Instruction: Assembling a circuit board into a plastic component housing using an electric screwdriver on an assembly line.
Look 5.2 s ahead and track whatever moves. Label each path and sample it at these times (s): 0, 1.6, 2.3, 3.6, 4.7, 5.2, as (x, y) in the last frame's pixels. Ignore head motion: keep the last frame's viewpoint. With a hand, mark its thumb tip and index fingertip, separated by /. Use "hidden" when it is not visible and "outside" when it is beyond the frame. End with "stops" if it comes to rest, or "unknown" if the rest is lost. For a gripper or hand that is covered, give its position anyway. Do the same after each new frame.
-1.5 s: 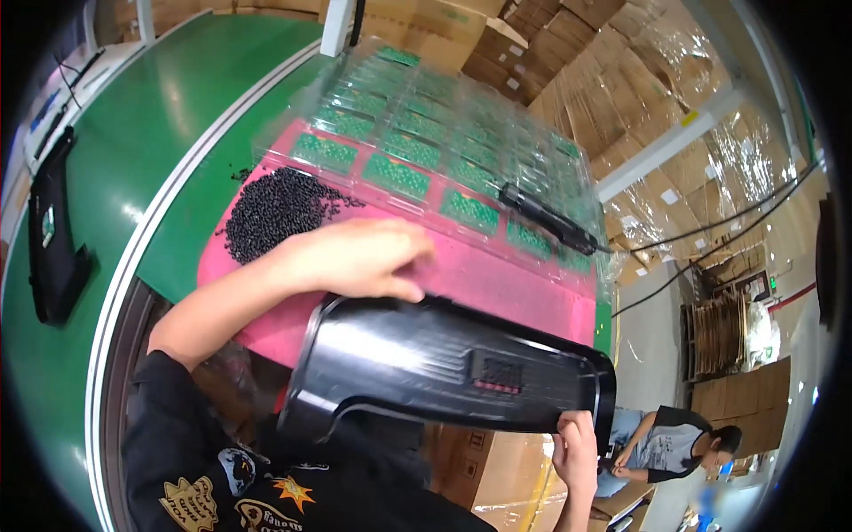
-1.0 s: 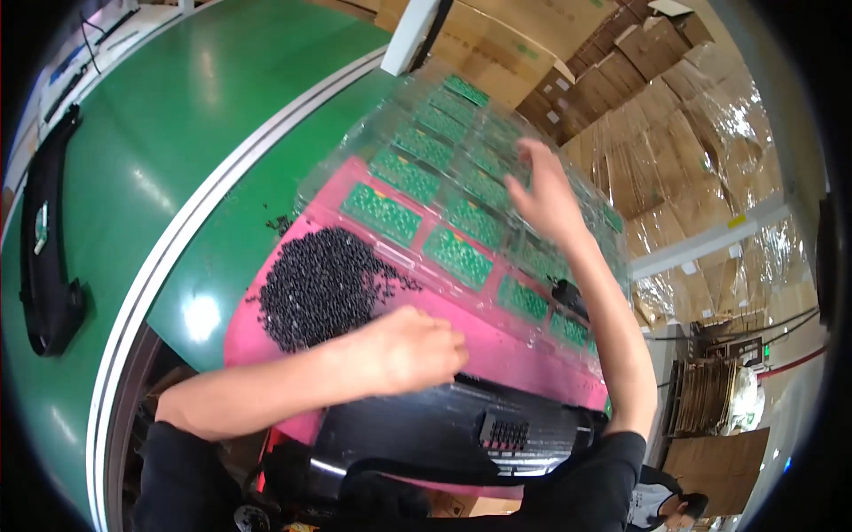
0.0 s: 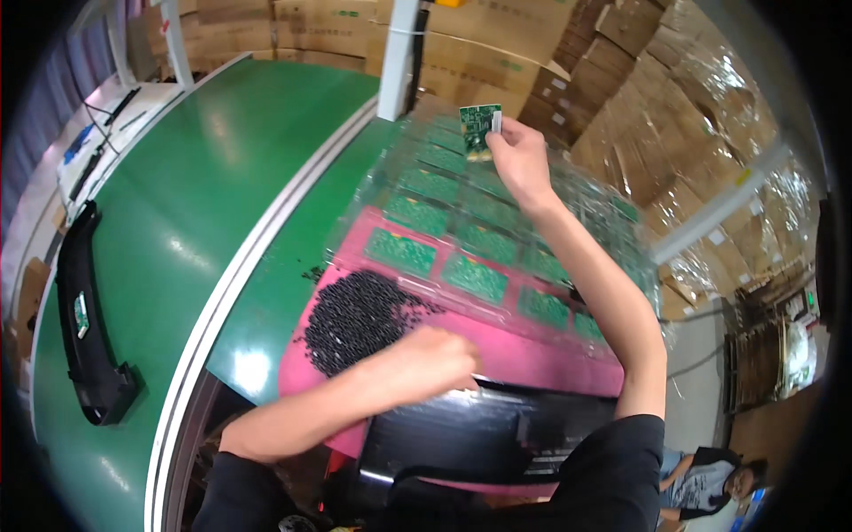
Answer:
green circuit board: (481, 132) (538, 425) stops
black electric screwdriver: (606, 298) (606, 298) (602, 292) (649, 443) (641, 485) (637, 489)
left hand: (464, 388)/(458, 367) (490, 438)/(509, 400) (494, 439)/(512, 392) (534, 430)/(538, 424) (527, 440)/(537, 431) (526, 442)/(536, 432)
right hand: (487, 133)/(474, 124) (549, 444)/(569, 412) (608, 317)/(623, 291) (686, 445)/(682, 407) (682, 527)/(687, 476) outside/(673, 480)

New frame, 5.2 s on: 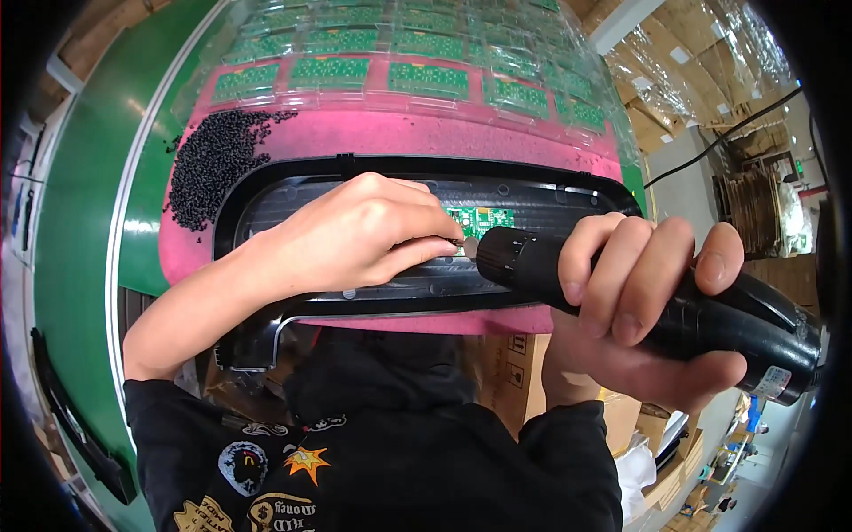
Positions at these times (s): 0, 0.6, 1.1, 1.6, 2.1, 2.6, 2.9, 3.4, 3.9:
black electric screwdriver: (646, 303) (640, 280) (650, 185) (627, 165) (616, 156) (593, 202) (572, 185) (552, 154) (506, 102)
left hand: (443, 252)/(453, 232) (438, 253)/(450, 243) (432, 243)/(432, 226) (425, 256)/(424, 239) (417, 251)/(410, 241) (428, 220)/(431, 200) (427, 219)/(429, 201) (434, 180)/(403, 185) (423, 184)/(413, 174)
right hand: (728, 423)/(721, 269) (733, 382)/(716, 257) (683, 164)/(635, 131) (636, 134)/(605, 125) (616, 117)/(581, 110) (793, 267)/(711, 114) (745, 256)/(650, 122) (607, 140)/(533, 103) (477, 88)/(462, 79)

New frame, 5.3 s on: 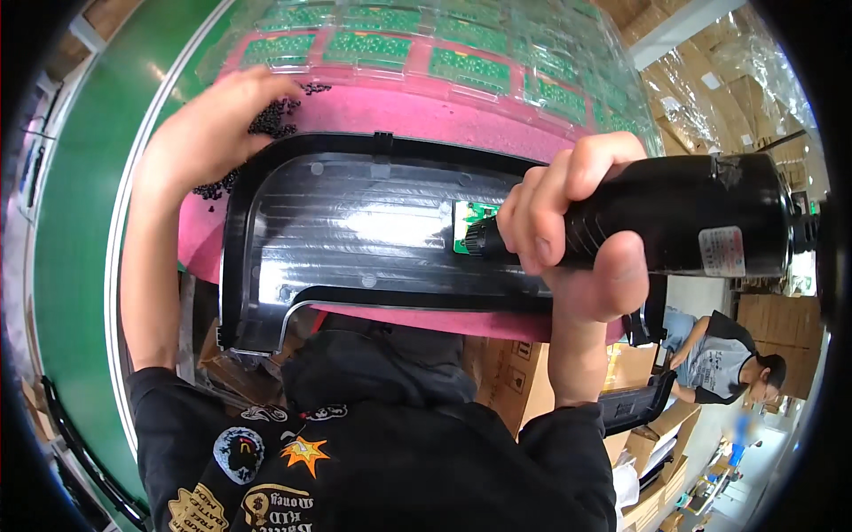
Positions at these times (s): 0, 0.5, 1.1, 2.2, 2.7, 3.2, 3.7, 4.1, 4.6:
black plastic housing: (439, 233) (439, 233) (439, 233) (439, 233) (439, 233) (439, 233) (439, 233) (451, 245) (375, 154)
green circuit board: (474, 221) (474, 221) (474, 221) (474, 221) (474, 221) (474, 221) (474, 221) (499, 234) (298, 149)
black electric screwdriver: (632, 218) (617, 194) (628, 203) (665, 249) (687, 249) (679, 239) (675, 223) (624, 145) (609, 148)
left hand: (264, 120)/(294, 88) (268, 127)/(274, 109) (338, 84)/(345, 72) (468, 239)/(469, 222) (445, 187)/(443, 140) (442, 176)/(451, 147) (299, 49)/(306, 45) (258, 300)/(249, 323) (96, 326)/(115, 282)
right hand: (634, 246)/(569, 167) (553, 258)/(515, 149) (632, 225)/(565, 163) (762, 310)/(732, 217) (735, 249)/(692, 201) (712, 239)/(669, 187) (713, 226)/(661, 183) (680, 149)/(661, 148) (727, 323)/(740, 315)

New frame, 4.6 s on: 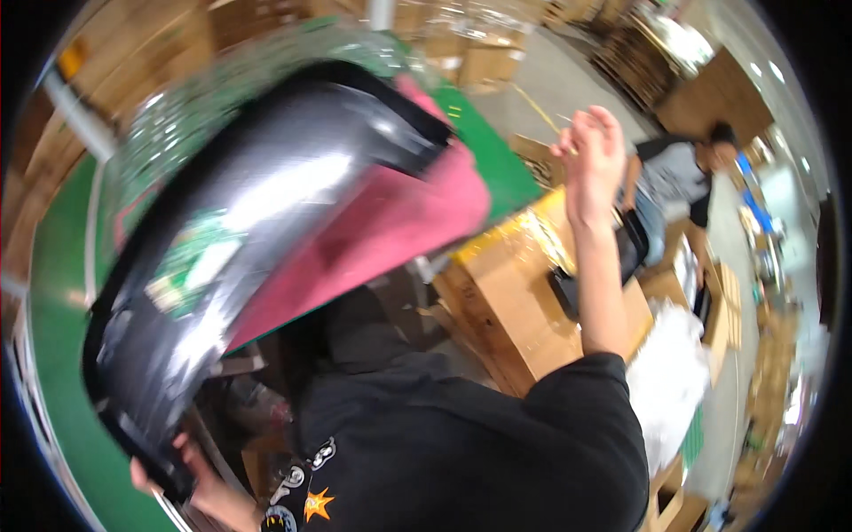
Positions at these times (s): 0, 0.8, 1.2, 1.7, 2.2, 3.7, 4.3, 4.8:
black plastic housing: (233, 233) hidden hidden (82, 453) stops
green circuit board: (194, 263) hidden hidden (81, 455) stops
black electric screwdriver: (367, 106) (355, 126) stops
black plastic housing: (615, 259) (606, 279) (597, 234) (401, 231) (338, 244) (337, 263) stops
green circuit board: hidden hidden hidden hidden (311, 17) (209, 111) (318, 156) (330, 218)
left hand: (132, 461)/(131, 424) (55, 397)/(57, 375) (82, 232)/(91, 215) (274, 212)/(274, 169) (246, 224)/(234, 217) (228, 163)/(249, 135) (287, 207)/(286, 142) (309, 264)/(300, 220)
right hand: (578, 123)/(589, 107) (578, 269)/(593, 281) (597, 247)/(596, 239) (524, 239)/(521, 232) (344, 49)/(334, 30) (248, 110)/(240, 75) (383, 178)/(372, 115) (387, 232)/(369, 189)

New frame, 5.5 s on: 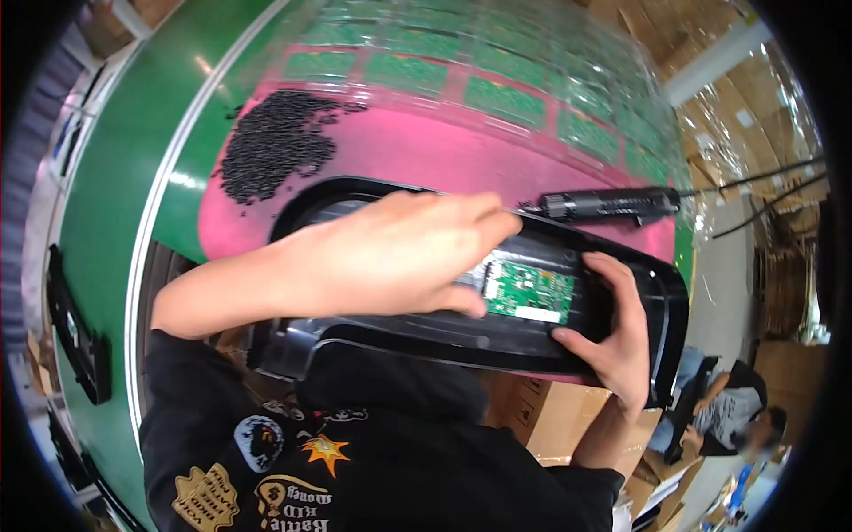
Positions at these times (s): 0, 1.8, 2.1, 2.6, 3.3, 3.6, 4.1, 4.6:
black electric screwdriver: (606, 205) (709, 340) (703, 411) (693, 447) (708, 302) (700, 289) (694, 276) (666, 368)
left hand: (463, 293)/(500, 227) (506, 279)/(521, 253) (498, 286)/(500, 275) (511, 311)/(524, 297) (488, 269)/(483, 253) (476, 304)/(487, 285) (466, 292)/(473, 277) (497, 316)/(507, 289)

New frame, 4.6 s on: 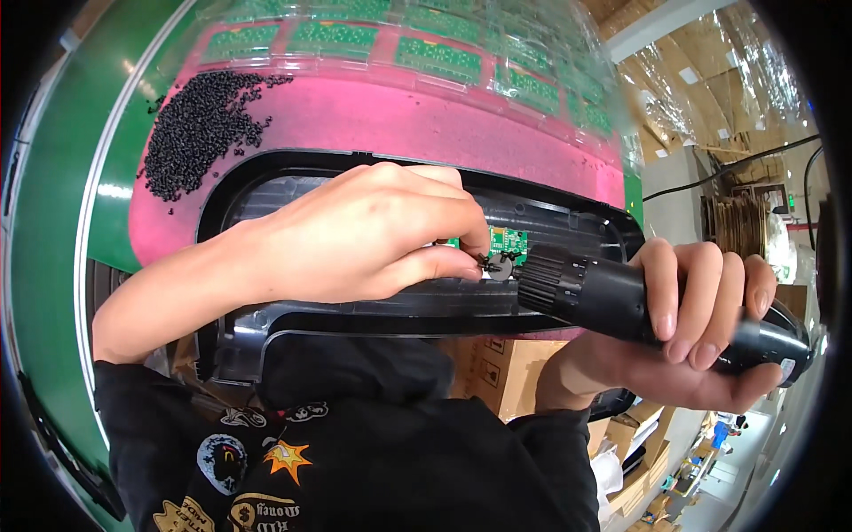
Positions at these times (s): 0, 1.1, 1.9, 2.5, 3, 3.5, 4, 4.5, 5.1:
black electric screwdriver: (655, 309) (621, 211) (640, 245) (653, 331) (614, 295) (574, 297) (623, 304) (646, 323) (669, 276)
left hand: (456, 278)/(463, 249) (439, 187)/(438, 168) (426, 218)/(433, 194) (427, 246)/(435, 227) (434, 226)/(435, 210) (438, 229)/(441, 213) (431, 250)/(434, 229) (451, 265)/(462, 239) (418, 256)/(454, 219)
right hand: (773, 380)/(759, 306) (711, 204)/(618, 143) (758, 268)/(679, 180) (741, 442)/(724, 297) (704, 347)/(618, 224) (616, 448)/(569, 262) (728, 435)/(709, 274) (737, 443)/(748, 320) (731, 299)/(671, 228)

